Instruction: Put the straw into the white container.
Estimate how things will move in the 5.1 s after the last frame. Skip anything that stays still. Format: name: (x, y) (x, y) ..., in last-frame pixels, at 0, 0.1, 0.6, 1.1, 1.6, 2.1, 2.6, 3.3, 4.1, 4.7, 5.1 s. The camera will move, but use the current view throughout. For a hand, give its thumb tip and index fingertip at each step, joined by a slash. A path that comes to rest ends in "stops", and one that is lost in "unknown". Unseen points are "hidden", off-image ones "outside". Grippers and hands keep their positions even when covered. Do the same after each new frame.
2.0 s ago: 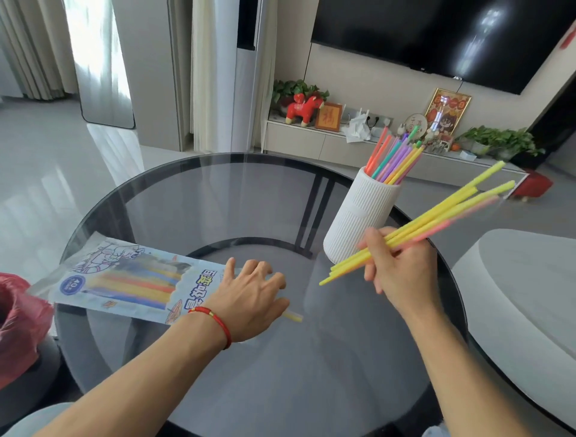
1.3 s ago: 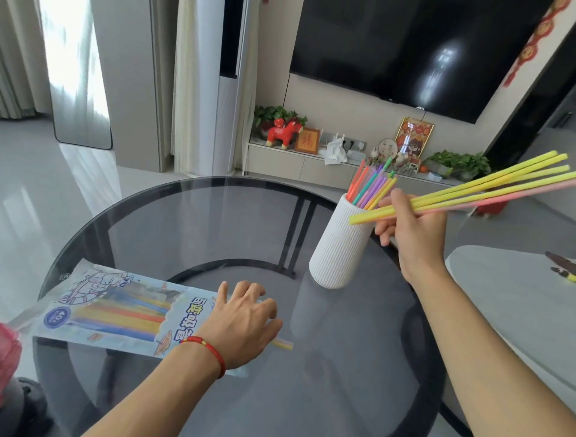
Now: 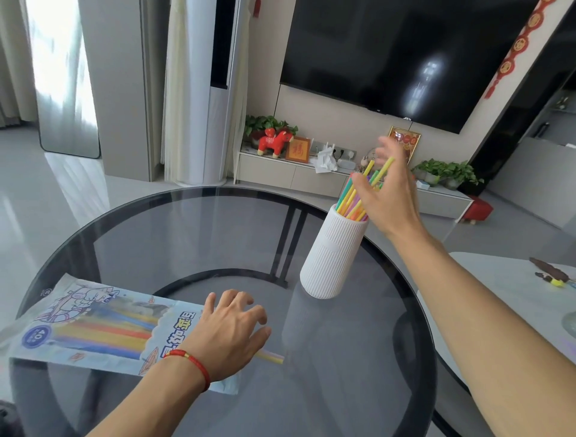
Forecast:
plastic straw wrapper: (121, 332) (121, 332) (121, 332) (142, 329) (155, 263) (156, 324) (145, 322) (126, 335) (117, 333) stops
bunch of orange, yellow and purple straws: (106, 336) (106, 336) (106, 336) (124, 334) (162, 288) (195, 335) (221, 330) (268, 315) (342, 247) (457, 189) (386, 166)
left hand: (271, 325)/(265, 321) (271, 324)/(265, 320) (265, 363)/(265, 304) (224, 386)/(251, 301) (221, 332)/(279, 282) (229, 371)/(264, 291) (241, 366)/(261, 309) (265, 315)/(252, 317) (265, 342)/(255, 332) stops
right hand: (357, 172)/(380, 140) (361, 165)/(398, 118) (353, 193)/(348, 184) (253, 361)/(264, 324) (267, 320)/(257, 330) (277, 318)/(275, 318) (278, 330)/(277, 324) (296, 291)/(296, 298) (319, 261)/(331, 284) (407, 183)/(397, 198) (353, 176)/(366, 193)

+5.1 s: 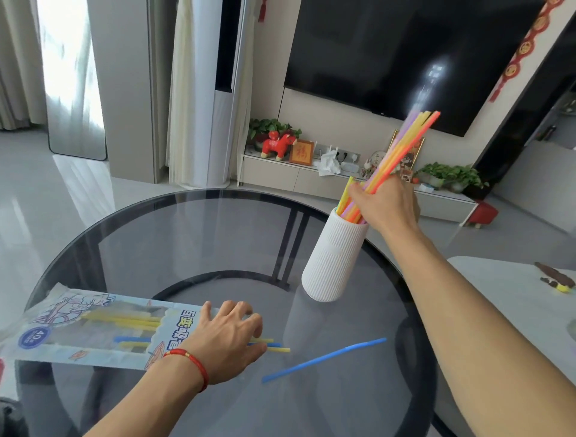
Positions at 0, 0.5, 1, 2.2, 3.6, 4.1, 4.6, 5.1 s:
plastic straw wrapper: (119, 333) (119, 333) (128, 337) (195, 210) (152, 295) stops
bunch of orange, yellow and purple straws: (387, 169) (351, 205) (358, 209) stops
bunch of yellow and blue straws: (171, 332) (171, 332) (181, 335) (239, 267) (304, 350) (305, 362) (301, 380) (365, 326)
single blue straw: (325, 358) (325, 358) (325, 358) (325, 358) (325, 358) (325, 358) (333, 363) (386, 320)
left hand: (267, 340)/(257, 334) (268, 341)/(258, 332) (238, 390)/(246, 295) (266, 289)/(318, 258) (256, 357)/(282, 285) (340, 371)/(307, 357) (311, 367)/(309, 360) (358, 354)/(354, 328)
right hand: (354, 179)/(367, 197) (355, 179)/(352, 183) (355, 188)/(354, 168) (293, 289)/(277, 300) (338, 340)/(335, 337) (338, 343)/(336, 339) (367, 324)/(362, 320) (346, 305)/(330, 320)

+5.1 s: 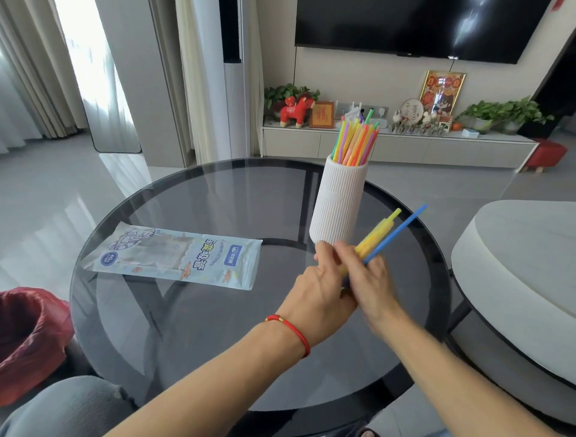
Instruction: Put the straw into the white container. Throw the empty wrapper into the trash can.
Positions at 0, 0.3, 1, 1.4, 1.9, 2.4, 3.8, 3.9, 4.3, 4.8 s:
plastic straw wrapper: (176, 256) (176, 256) (176, 256) (176, 256) (176, 256) (176, 256) (176, 256) (177, 253) (123, 258) outside
bunch of yellow and blue straws: (351, 259) (356, 213) (343, 233) (474, 119) (401, 97) (342, 127) (343, 158) (343, 158) (343, 158) hidden
single blue straw: (373, 252) (377, 190) (343, 233) (474, 129) (416, 93) (344, 127) (333, 159) (333, 159) (333, 159) hidden
left hand: (350, 289)/(343, 263) (285, 289)/(275, 259) (262, 281)/(262, 265) (261, 260)/(266, 247) (366, 178)/(335, 149) (350, 187)/(330, 172) (222, 254)/(221, 228) (203, 262)/(196, 242) (99, 277)/(92, 275) outside
right hand: (334, 243)/(323, 260) (342, 195)/(339, 228) (313, 248)/(320, 271) (401, 125)/(385, 143) (361, 119)/(357, 138) (322, 136)/(358, 97) (240, 242)/(238, 242) (220, 264)/(231, 245) (135, 272)/(148, 275) (11, 319)/(8, 331)

